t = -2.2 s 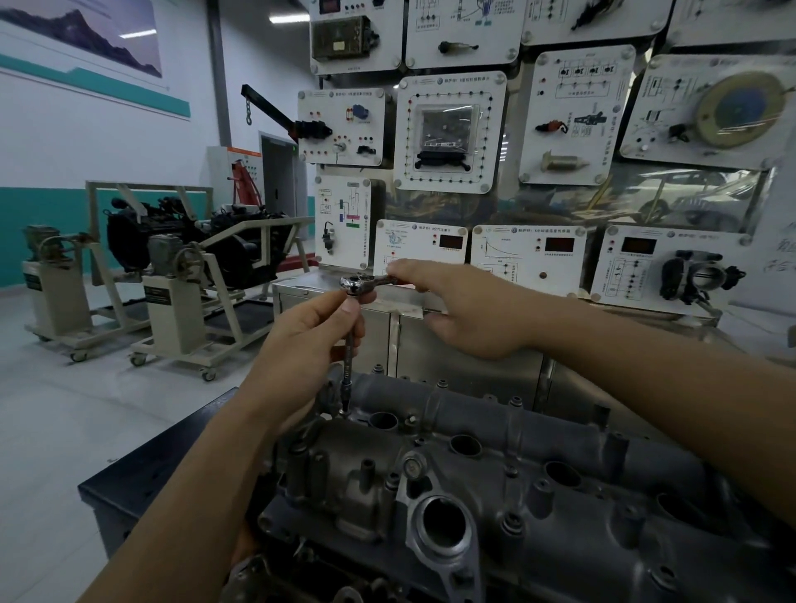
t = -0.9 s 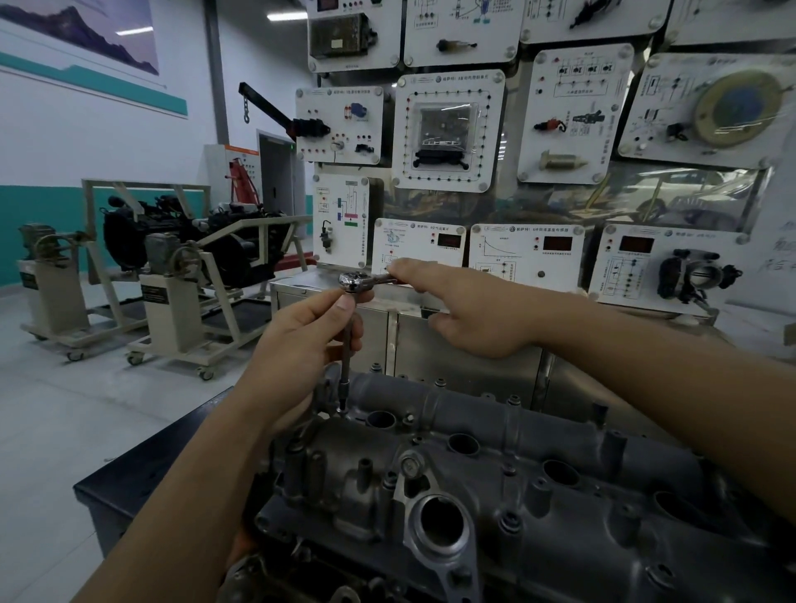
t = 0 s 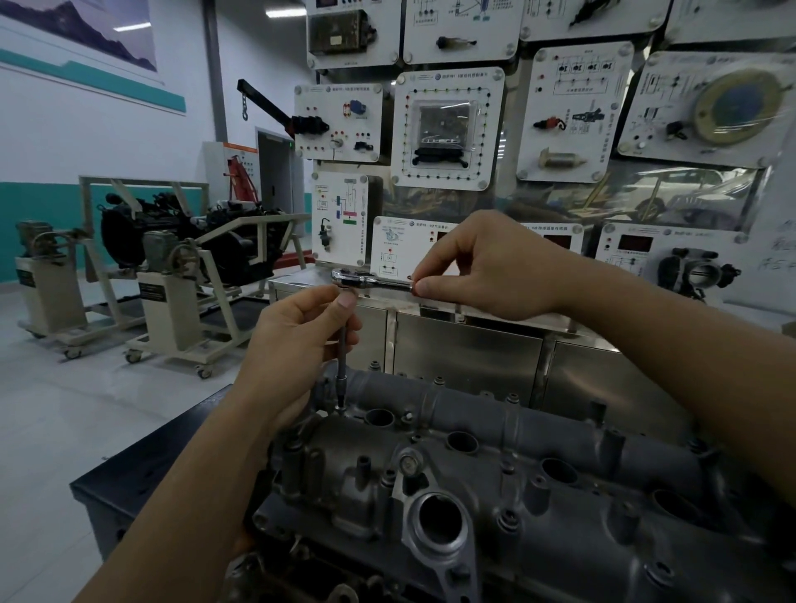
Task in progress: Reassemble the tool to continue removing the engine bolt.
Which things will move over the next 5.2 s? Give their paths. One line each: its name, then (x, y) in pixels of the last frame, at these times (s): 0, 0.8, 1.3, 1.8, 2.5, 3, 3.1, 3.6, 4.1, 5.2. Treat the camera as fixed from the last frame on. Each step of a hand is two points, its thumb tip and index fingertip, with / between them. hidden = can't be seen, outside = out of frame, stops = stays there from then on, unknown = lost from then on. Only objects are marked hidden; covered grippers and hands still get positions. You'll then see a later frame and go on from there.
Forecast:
left hand: (347, 298)/(357, 295) (348, 298)/(368, 298) (357, 301)/(363, 297) (344, 295)/(375, 303) (357, 291)/(364, 291) (347, 295)/(375, 296) (344, 295)/(371, 300) (344, 293)/(360, 295) (351, 297)/(360, 297) (357, 299)/(376, 302)
right hand: (418, 284)/(415, 291) (407, 311)/(403, 271) (392, 304)/(407, 337) (434, 308)/(389, 265) (372, 303)/(421, 322) (417, 277)/(395, 274) (416, 281)/(386, 271) (398, 290)/(397, 278) (409, 279)/(393, 276) (409, 301)/(433, 322)

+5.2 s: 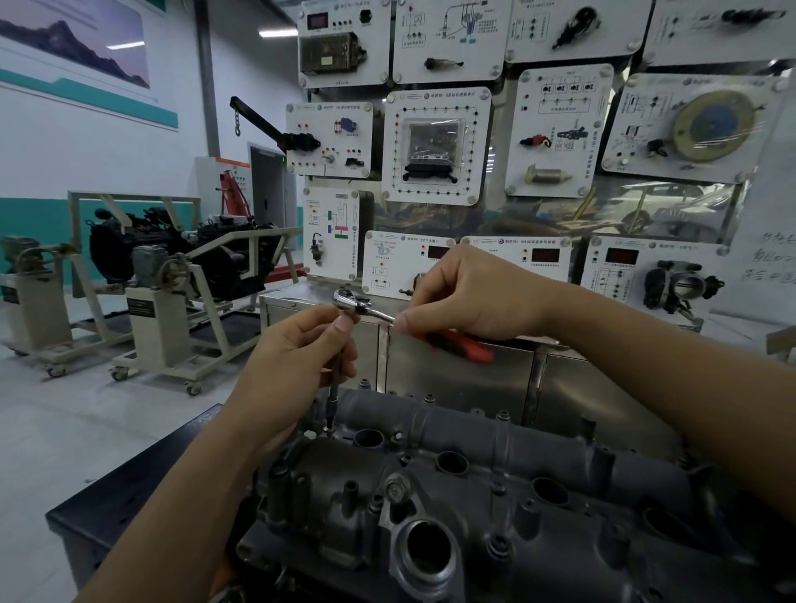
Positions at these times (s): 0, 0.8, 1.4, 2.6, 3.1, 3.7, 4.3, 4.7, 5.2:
right hand: (396, 320)/(421, 341) (378, 308)/(409, 329) (410, 299)/(389, 298) (418, 297)/(389, 293) (381, 314)/(399, 318) (336, 311)/(369, 358) (400, 325)/(369, 293) (350, 338)/(398, 346) (414, 325)/(373, 281)

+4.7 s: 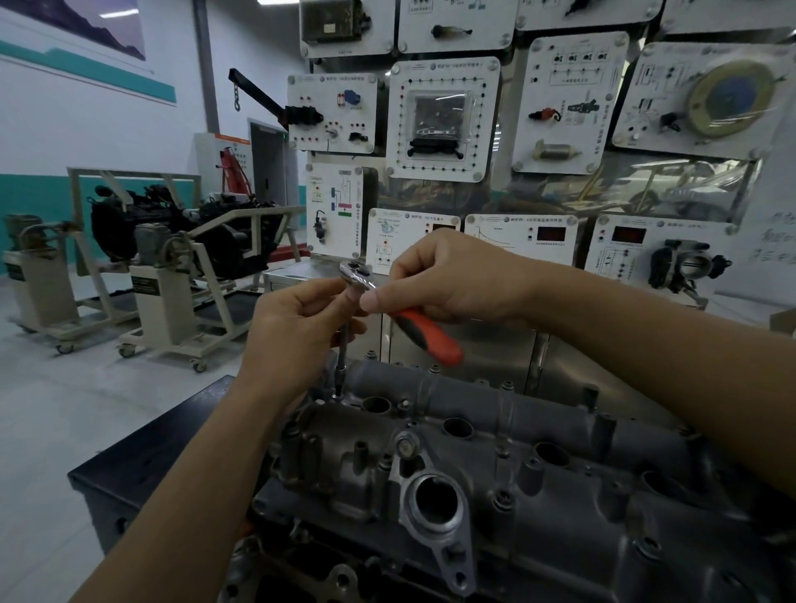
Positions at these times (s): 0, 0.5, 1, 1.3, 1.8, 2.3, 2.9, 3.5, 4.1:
left hand: (356, 289)/(361, 284) (344, 284)/(374, 289) (350, 284)/(358, 282) (351, 290)/(360, 289) (347, 289)/(367, 287) (354, 291)/(366, 286) (358, 298)/(358, 284) (366, 310)/(366, 288) (359, 289)/(360, 281)
right hand: (360, 304)/(407, 312) (421, 296)/(380, 252) (367, 293)/(405, 301) (391, 287)/(410, 301) (408, 306)/(381, 251) (383, 293)/(426, 316) (403, 307)/(393, 263) (415, 281)/(404, 272) (387, 294)/(432, 309)

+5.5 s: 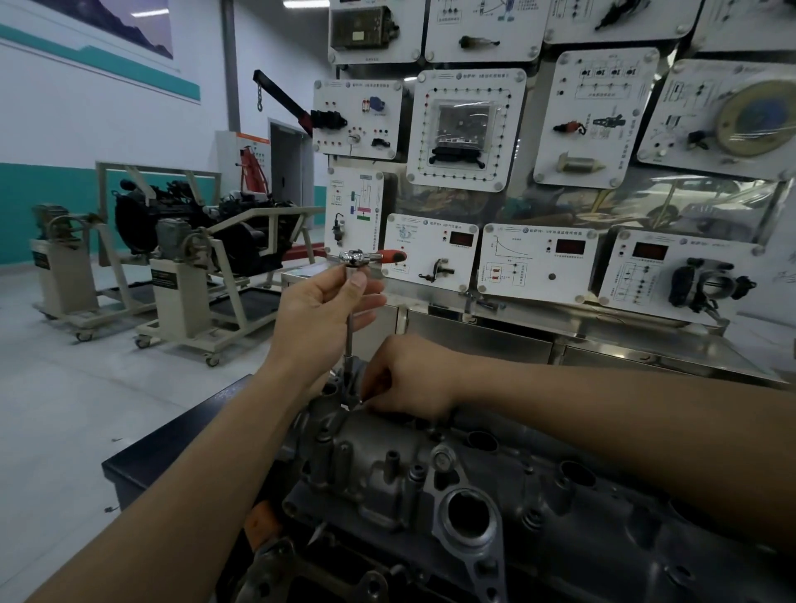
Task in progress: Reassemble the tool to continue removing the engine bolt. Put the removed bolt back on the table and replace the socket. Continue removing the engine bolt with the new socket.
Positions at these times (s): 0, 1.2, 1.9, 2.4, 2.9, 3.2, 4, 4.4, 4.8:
red-handled ratchet wrench with extension bar: (359, 259) outside outside outside (663, 194) (510, 276) (473, 308) (481, 310) (489, 321)

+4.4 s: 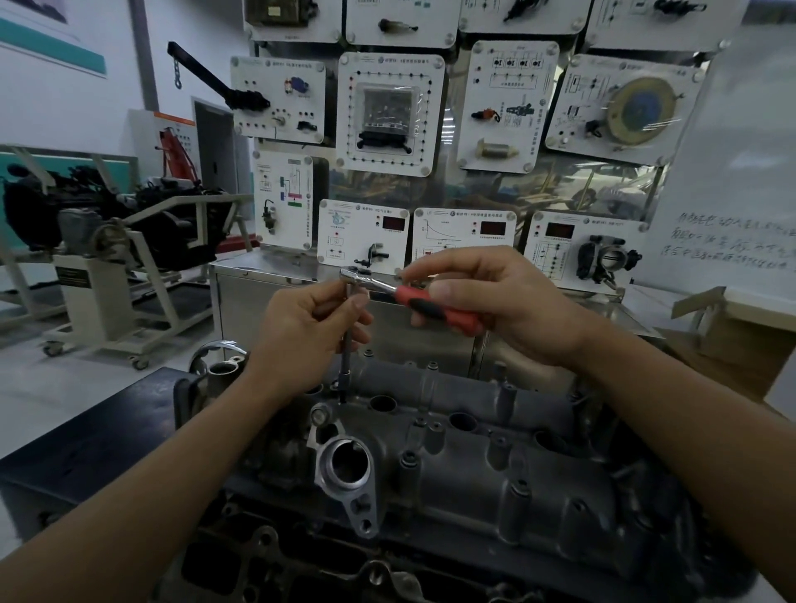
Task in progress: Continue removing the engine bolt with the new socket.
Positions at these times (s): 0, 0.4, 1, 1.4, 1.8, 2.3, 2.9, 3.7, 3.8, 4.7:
left hand: (362, 300)/(371, 299) (378, 310)/(370, 306) (364, 314)/(381, 312) (361, 315)/(361, 316) (372, 318)/(361, 320) (373, 311)/(389, 313) (372, 322)/(368, 315) (360, 313)/(377, 314) (358, 312)/(372, 311) (368, 304)/(391, 302)
right hand: (423, 297)/(404, 282) (429, 335)/(399, 307) (399, 282)/(376, 277) (390, 289)/(421, 324) (395, 305)/(388, 319) (405, 287)/(391, 282) (380, 309)/(411, 322) (405, 307)/(378, 262) (394, 298)/(385, 272) (426, 311)/(385, 256)

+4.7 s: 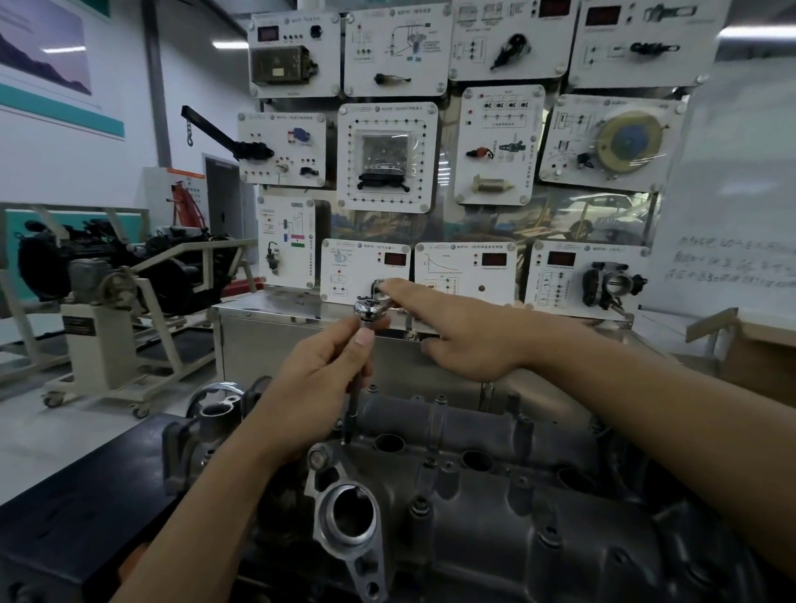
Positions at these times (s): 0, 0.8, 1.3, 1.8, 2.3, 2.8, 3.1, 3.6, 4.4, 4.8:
red-handled ratchet wrench with extension bar: (369, 307) (358, 309) (381, 311) (374, 308) (373, 307) (371, 308) (369, 309) (384, 314) (373, 313) (383, 310)
left hand: (369, 333)/(394, 332) (358, 328)/(361, 329) (369, 337)/(380, 352) (361, 340)/(368, 343) (367, 343)/(373, 336) (355, 341)/(373, 340) (360, 343)/(367, 342) (372, 351)/(383, 342) (365, 337)/(374, 343) (367, 340)/(387, 339)
right hand: (430, 340)/(386, 286) (426, 324)/(391, 359) (445, 315)/(425, 309) (407, 323)/(414, 320) (426, 317)/(424, 325) (422, 323)/(393, 298) (414, 330)/(417, 331) (437, 316)/(392, 306) (391, 342)/(452, 350) (432, 341)/(404, 303)

